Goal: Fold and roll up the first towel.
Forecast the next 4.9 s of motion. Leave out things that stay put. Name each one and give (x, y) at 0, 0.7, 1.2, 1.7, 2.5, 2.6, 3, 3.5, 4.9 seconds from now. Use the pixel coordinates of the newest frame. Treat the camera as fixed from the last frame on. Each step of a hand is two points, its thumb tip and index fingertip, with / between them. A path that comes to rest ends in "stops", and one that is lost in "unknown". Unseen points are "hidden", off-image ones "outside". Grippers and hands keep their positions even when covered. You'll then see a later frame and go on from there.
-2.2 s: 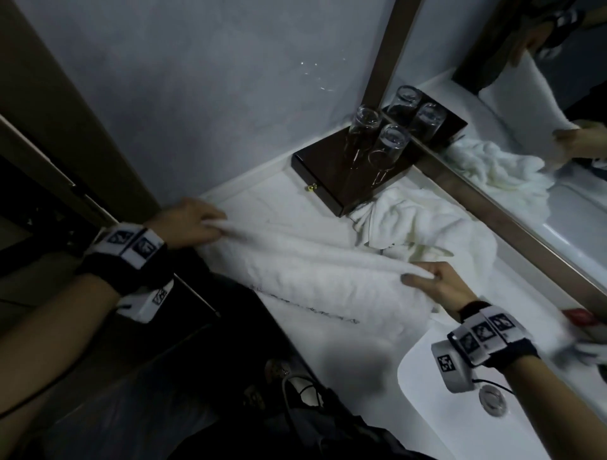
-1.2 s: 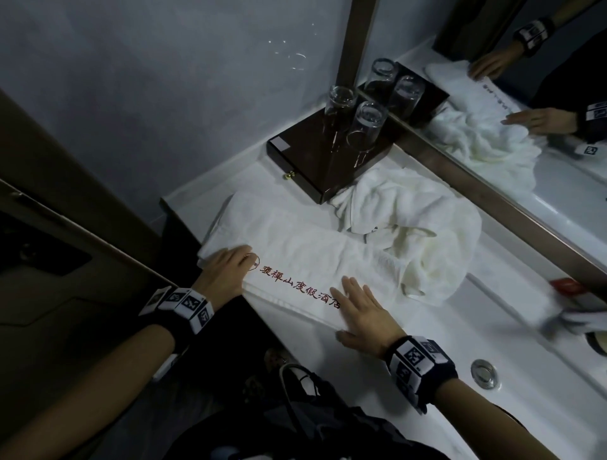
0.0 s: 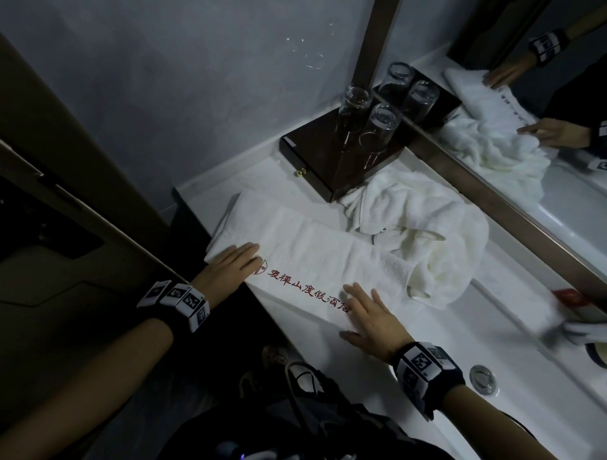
white towel with red lettering: (307, 261) (315, 265) (314, 262) (311, 267) (313, 264) (313, 263) (311, 262) (340, 182) (282, 260)
left hand: (235, 277)/(250, 273) (243, 207)/(285, 182) (232, 254)/(270, 230) (220, 275)/(259, 241) (291, 252)/(297, 226) (292, 247)/(296, 221) (292, 220)/(318, 208) (289, 153)/(294, 154) (290, 342)/(306, 312)
right hand: (340, 329)/(341, 295) (409, 285)/(382, 240) (372, 331)/(342, 291) (362, 337)/(341, 302) (337, 316)/(355, 254) (335, 317)/(352, 255) (368, 273)/(382, 246) (395, 219)/(405, 204) (343, 332)/(320, 305)

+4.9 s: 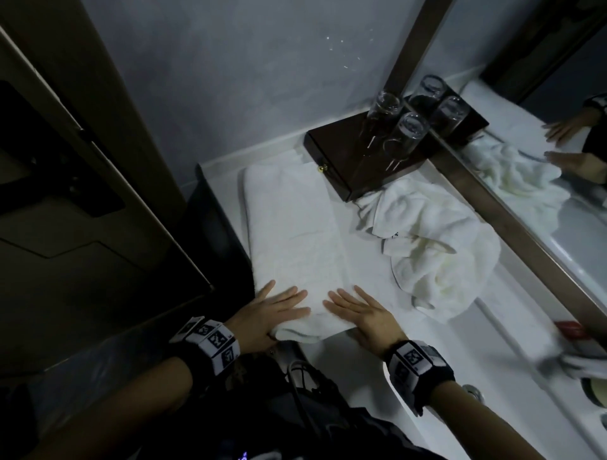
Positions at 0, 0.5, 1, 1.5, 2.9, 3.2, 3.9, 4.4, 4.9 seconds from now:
white towel with red lettering: (294, 248) (293, 242) (292, 236) (294, 244) (296, 250) (294, 253) (290, 242) (288, 232) (301, 215)
left hand: (291, 329)/(310, 302) (267, 287)/(263, 273) (272, 296)/(281, 294) (271, 302)/(287, 282) (268, 290)/(277, 256) (264, 255)/(258, 231) (265, 253)/(244, 223) (301, 252)/(275, 227) (293, 230)/(274, 204)
right hand: (343, 328)/(324, 298) (328, 279)/(341, 287) (324, 291)/(321, 276) (330, 302)/(322, 282) (326, 287)/(327, 256) (325, 263)/(327, 257) (326, 243)/(328, 261) (309, 251)/(322, 280) (307, 216)/(320, 230)

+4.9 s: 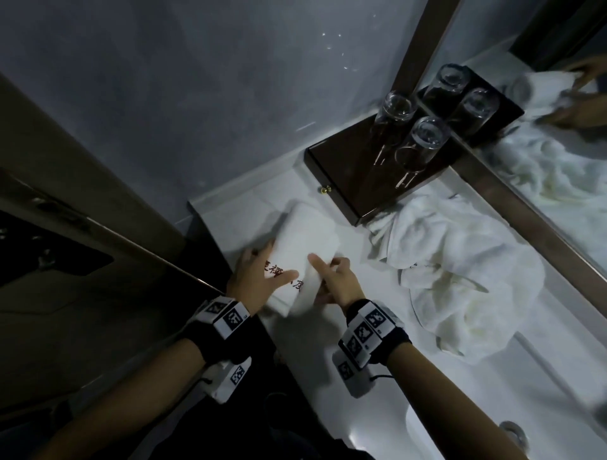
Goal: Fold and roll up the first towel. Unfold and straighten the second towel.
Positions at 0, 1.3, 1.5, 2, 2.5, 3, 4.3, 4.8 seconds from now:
white towel with red lettering: (302, 254) (254, 244) stops
larger white towel with red logo: (460, 270) (460, 270) (460, 270) (454, 257) (447, 266) (340, 255) (309, 255) (291, 276)
left hand: (294, 272)/(272, 240) (269, 235)/(271, 252) (313, 253)/(318, 256) (399, 274)/(405, 254) (379, 282)/(374, 239) (292, 239)/(270, 206) (265, 249)/(247, 221) (290, 291)/(259, 240)
right hand: (308, 255)/(326, 263) (338, 232)/(338, 222) (385, 248)/(383, 234) (457, 262)/(470, 249) (373, 267)/(388, 236) (342, 275)/(352, 268) (381, 251)/(375, 239) (320, 290)/(326, 265)

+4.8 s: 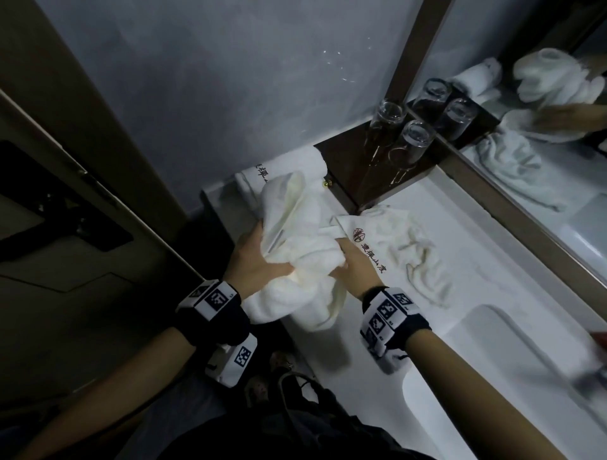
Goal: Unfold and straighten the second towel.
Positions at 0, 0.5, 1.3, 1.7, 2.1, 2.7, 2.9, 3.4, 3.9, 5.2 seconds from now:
larger white towel with red logo: (296, 256) (306, 251) (316, 272) (313, 262) (308, 260) (302, 221) (304, 236) (314, 242) (314, 240) (322, 263)
left hand: (297, 262)/(269, 219) (310, 250)/(273, 219) (314, 219)/(313, 206) (272, 221)/(276, 215) (233, 222)/(239, 216) (269, 192)/(252, 173) (277, 259)/(261, 244) (281, 208)/(293, 206) (303, 258)/(305, 244) (316, 361)/(310, 309)
right hand: (323, 266)/(329, 245) (368, 254)/(372, 242) (324, 253)/(359, 202) (383, 205)/(385, 211) (400, 215)/(410, 211) (359, 188)/(382, 170) (312, 248)/(326, 221) (333, 234)/(335, 236) (350, 241)/(356, 243) (360, 343)/(380, 306)

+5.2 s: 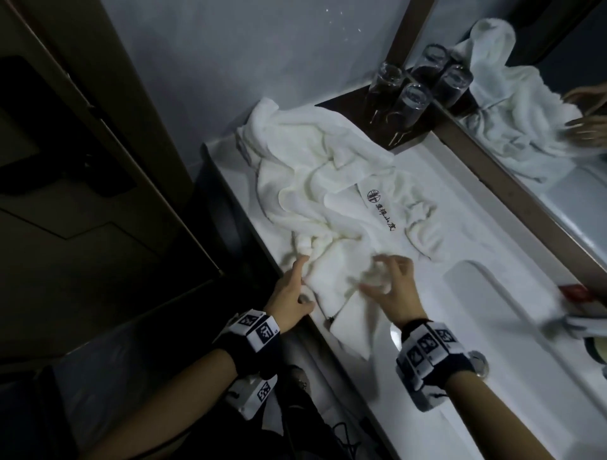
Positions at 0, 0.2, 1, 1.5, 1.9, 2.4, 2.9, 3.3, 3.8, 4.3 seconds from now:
larger white towel with red logo: (321, 213) (327, 204) (337, 224) (337, 220) (326, 196) (327, 175) (359, 143) (325, 183) (327, 182) (334, 217)
left hand: (313, 301)/(309, 254) (331, 297)/(325, 253) (350, 332)/(349, 320) (341, 308)/(355, 306) (319, 185)/(315, 175) (328, 198)/(328, 177) (332, 123)/(338, 115) (258, 189)/(261, 189) (345, 230)/(324, 217) (337, 248)/(339, 230)
right hand: (355, 284)/(373, 253) (339, 343)/(348, 289) (391, 313)/(404, 297) (401, 299)/(397, 280) (348, 241)/(363, 227) (328, 248)/(342, 232) (346, 219)/(359, 186) (368, 217)/(368, 209) (338, 223)/(355, 234) (350, 267)/(363, 229)

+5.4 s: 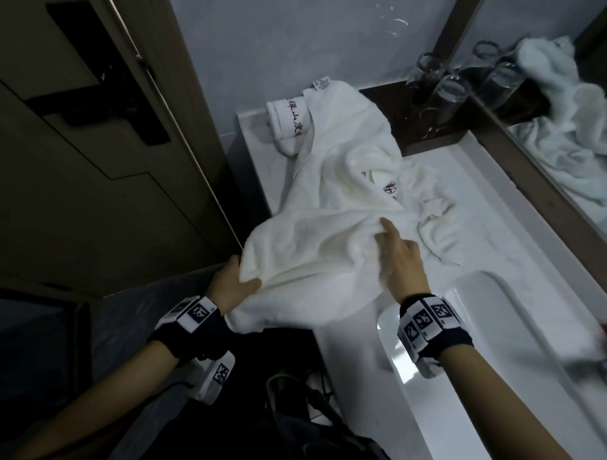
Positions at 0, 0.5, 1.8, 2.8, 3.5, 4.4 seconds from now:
larger white towel with red logo: (327, 218) (327, 218) (340, 157) (342, 157) (340, 221) (343, 206)
left hand: (262, 278)/(249, 262) (300, 312)/(287, 256) (293, 156)/(285, 164) (274, 188)/(267, 188) (244, 228)/(245, 226) (281, 231)/(270, 219)
right hand: (395, 264)/(383, 220) (372, 275)/(381, 266) (396, 155)/(411, 158) (417, 202)/(408, 195) (422, 257)/(426, 264) (375, 142)/(373, 139)

